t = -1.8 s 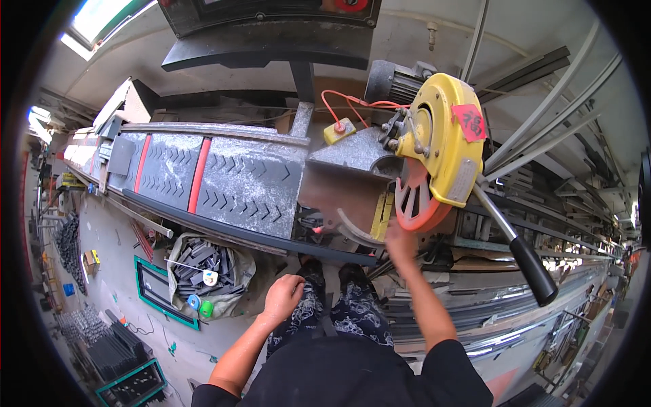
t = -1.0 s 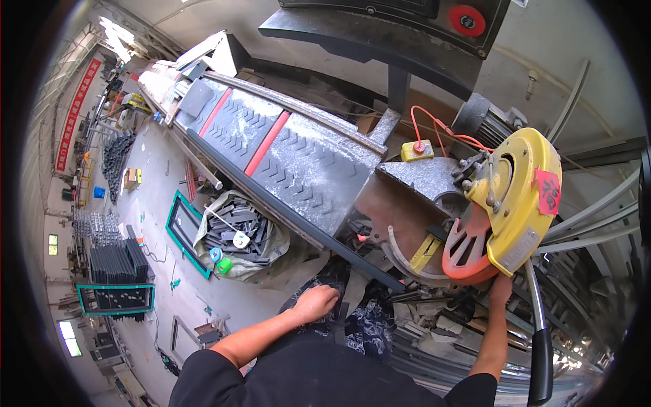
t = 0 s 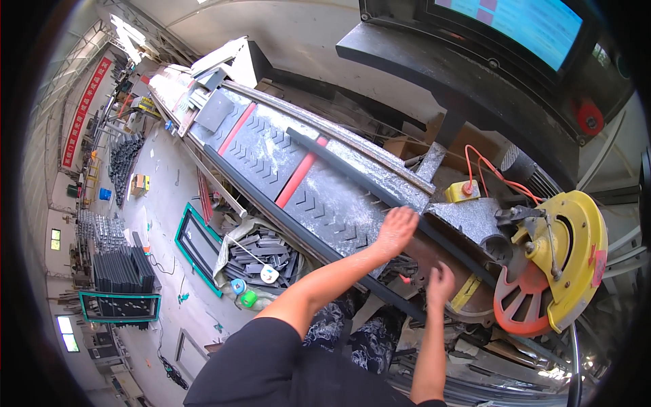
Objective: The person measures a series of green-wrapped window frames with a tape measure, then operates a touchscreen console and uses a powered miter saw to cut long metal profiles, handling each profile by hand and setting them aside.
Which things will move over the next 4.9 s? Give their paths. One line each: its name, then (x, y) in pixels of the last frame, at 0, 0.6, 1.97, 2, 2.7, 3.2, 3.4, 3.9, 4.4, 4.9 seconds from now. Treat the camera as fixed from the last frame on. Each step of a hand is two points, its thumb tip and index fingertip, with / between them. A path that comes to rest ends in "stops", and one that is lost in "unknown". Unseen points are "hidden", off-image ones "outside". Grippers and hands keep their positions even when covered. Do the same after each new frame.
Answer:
long dark gray metal profile: (412, 219) (436, 276) (459, 396) (457, 397) (468, 400) (516, 370) (517, 364) (523, 353) (505, 352) (492, 372)
left hand: (410, 230)/(416, 215) (391, 236)/(392, 232) (333, 299)/(325, 287) (334, 299)/(326, 287) (331, 291)/(326, 285) (339, 280)/(341, 269) (337, 291)/(343, 274) (362, 268)/(362, 263) (354, 278)/(359, 264) (349, 326)/(344, 315)
right hand: (435, 270)/(441, 263) (466, 303)/(466, 295) (469, 391)/(464, 393) (467, 392)/(461, 394) (478, 393)/(471, 396) (524, 359)/(518, 361) (525, 355)/(520, 356) (532, 346)/(524, 345) (510, 343)/(505, 346) (493, 361)/(489, 365)

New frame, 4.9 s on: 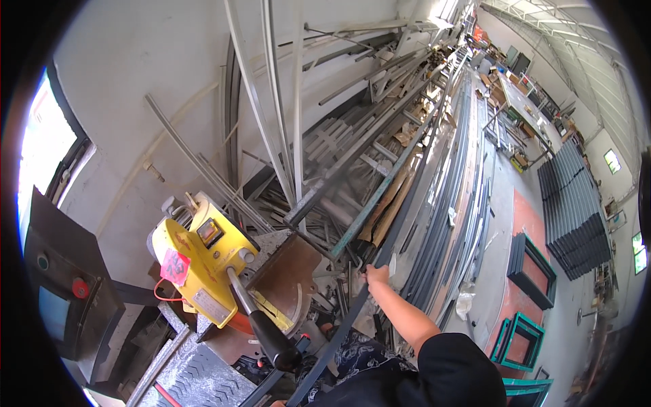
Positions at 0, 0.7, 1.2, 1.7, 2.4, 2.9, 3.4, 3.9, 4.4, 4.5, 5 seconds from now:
long dark gray metal profile: (376, 270) (341, 265) (248, 365) (238, 374) (192, 383) (160, 397) (173, 375) (191, 343) (195, 335) (195, 331) (179, 344)
left hand: outside (242, 374)/(235, 376) (260, 355)/(256, 353) (233, 383)/(232, 382) (222, 351)/(220, 350) (191, 367)/(189, 366) (178, 377)/(178, 377) (205, 365)/(195, 358) (219, 346)/(210, 338) stops
right hand: (369, 264)/(374, 268) (325, 252)/(323, 258) (315, 267)/(313, 270) (340, 221)/(337, 230) (290, 344)/(290, 344) (272, 358)/(272, 357) (251, 304)/(257, 306) (244, 306)/(249, 311) (239, 310)/(240, 319) stops

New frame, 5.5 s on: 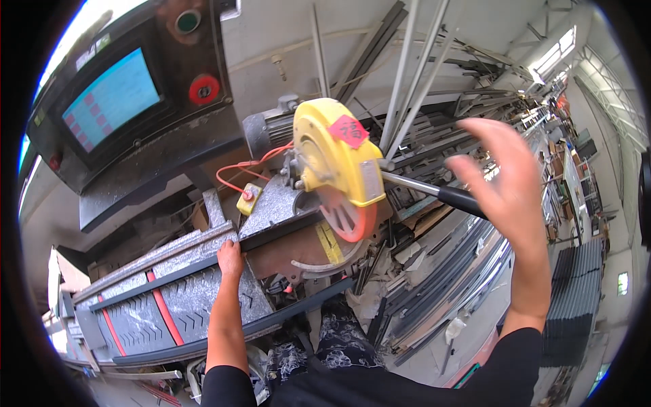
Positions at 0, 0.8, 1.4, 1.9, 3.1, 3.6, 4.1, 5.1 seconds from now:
yellow miter saw head with lever handle: (338, 163) (329, 198) (319, 198) (315, 203) (335, 163) stops
long dark gray metal profile: (275, 232) (432, 173) (445, 173) (446, 178) (440, 183) (440, 183) (348, 215) (251, 246)
cut dark gray profile piece: hidden hidden hidden hidden (228, 316) (227, 330) stops
left hand: (244, 256)/(238, 249) (238, 258)/(231, 250) (235, 257)/(228, 250) (231, 256)/(225, 248) (270, 305)/(263, 300) (267, 313)/(258, 314) (284, 311)/(277, 308) (245, 262)/(243, 259)
right hand: (466, 156)/(473, 124) (386, 304)/(392, 298) (378, 303)/(383, 297) (372, 302)/(378, 295) (434, 201)/(435, 171) (458, 150)/(438, 157) (388, 184)/(387, 177) (297, 246)/(293, 236)

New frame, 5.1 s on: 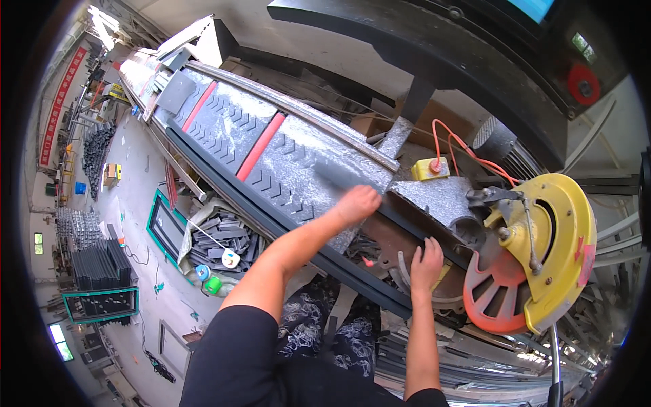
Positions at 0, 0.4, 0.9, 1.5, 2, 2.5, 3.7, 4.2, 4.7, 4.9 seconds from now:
yellow miter saw head with lever handle: (539, 252) (539, 252) (539, 252) (539, 252) (539, 252) (539, 252) (496, 253) (491, 250) (486, 247) (485, 244)
long dark gray metal profile: (412, 220) (359, 181) (337, 164) (316, 153) (423, 208) (451, 230) (558, 343) (560, 349) (557, 358) (558, 361)
left hand: (372, 206)/(373, 202) (311, 160)/(313, 156) (316, 154)/(316, 152) (290, 141)/(290, 139) (344, 182)/(348, 174) (369, 198)/(375, 189) (358, 183)/(362, 173) stops
right hand: (422, 249)/(429, 240) (455, 256)/(449, 259) (468, 255)/(459, 257) (454, 247)/(441, 252) (449, 242)/(438, 246) (423, 253)/(420, 251) (409, 365)/(417, 363) (407, 361)/(412, 363) (406, 357)/(411, 358) (405, 354)/(409, 355)

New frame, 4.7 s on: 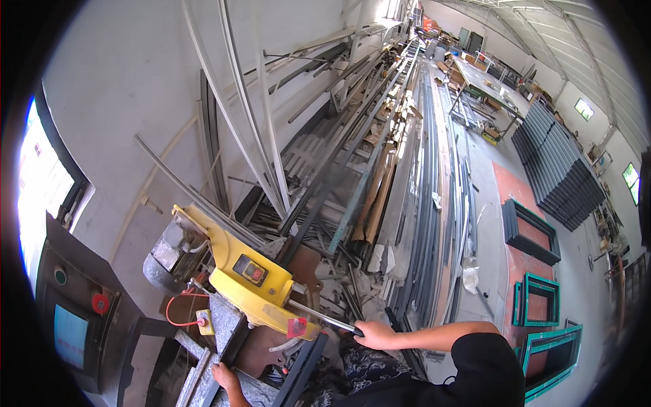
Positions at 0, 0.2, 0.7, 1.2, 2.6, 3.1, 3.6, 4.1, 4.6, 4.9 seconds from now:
yellow miter saw head with lever handle: (252, 285) (252, 283) (254, 287) (231, 288) (226, 262) stops
long dark gray metal profile: (309, 219) (313, 216) (321, 216) (286, 229) hidden (265, 307) (238, 355) (221, 388) (220, 396) (215, 392)
cut dark gray profile piece: hidden hidden hidden (216, 395) outside stops
left hand: (231, 369)/(224, 367) (229, 369)/(222, 367) (230, 370)/(222, 367) (237, 367)/(227, 366) (309, 391)/(304, 391) (283, 354)/(273, 351) (243, 361)/(240, 361) (231, 397)/(218, 393) (223, 396)/(221, 395) (216, 397)/(214, 396)
right hand: (354, 338)/(358, 330) (353, 338)/(358, 330) (352, 338)/(356, 331) (328, 328)/(324, 304) (311, 223)/(306, 216) (298, 255)/(293, 253) (255, 341)/(246, 335) (274, 303)/(280, 307) (271, 299)/(278, 307) (269, 300)/(274, 309)

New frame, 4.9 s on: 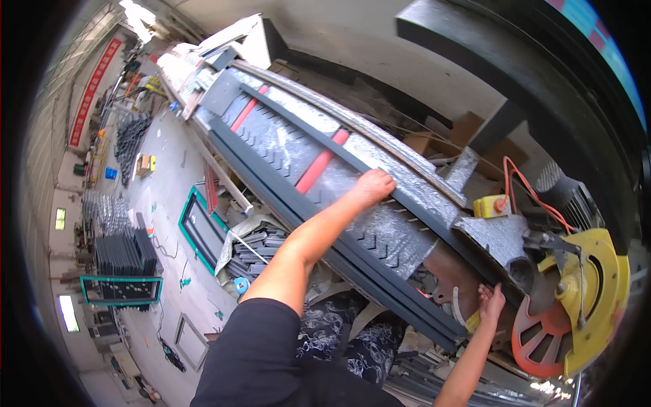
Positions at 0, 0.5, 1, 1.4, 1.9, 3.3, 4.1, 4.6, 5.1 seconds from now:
yellow miter saw head with lever handle: (585, 300) (585, 300) (585, 300) (583, 300) (531, 291) (517, 265) (577, 298) (584, 296) (584, 298)
long dark gray metal profile: (402, 196) (497, 263) (526, 316) (526, 322) (543, 336) hidden hidden hidden hidden
cut dark gray profile piece: hidden hidden hidden hidden hidden hidden (369, 218) (365, 245) (369, 253)
left hand: (388, 189)/(389, 186) (436, 241)/(442, 226) (435, 234)/(439, 224) (432, 230)/(435, 220) (431, 228)/(433, 219) (425, 216)/(430, 205) (401, 257)/(403, 251) (397, 281)/(400, 273) (393, 287)/(399, 278)
right hand: (500, 282)/(488, 284) (497, 276)/(487, 276) outside unknown

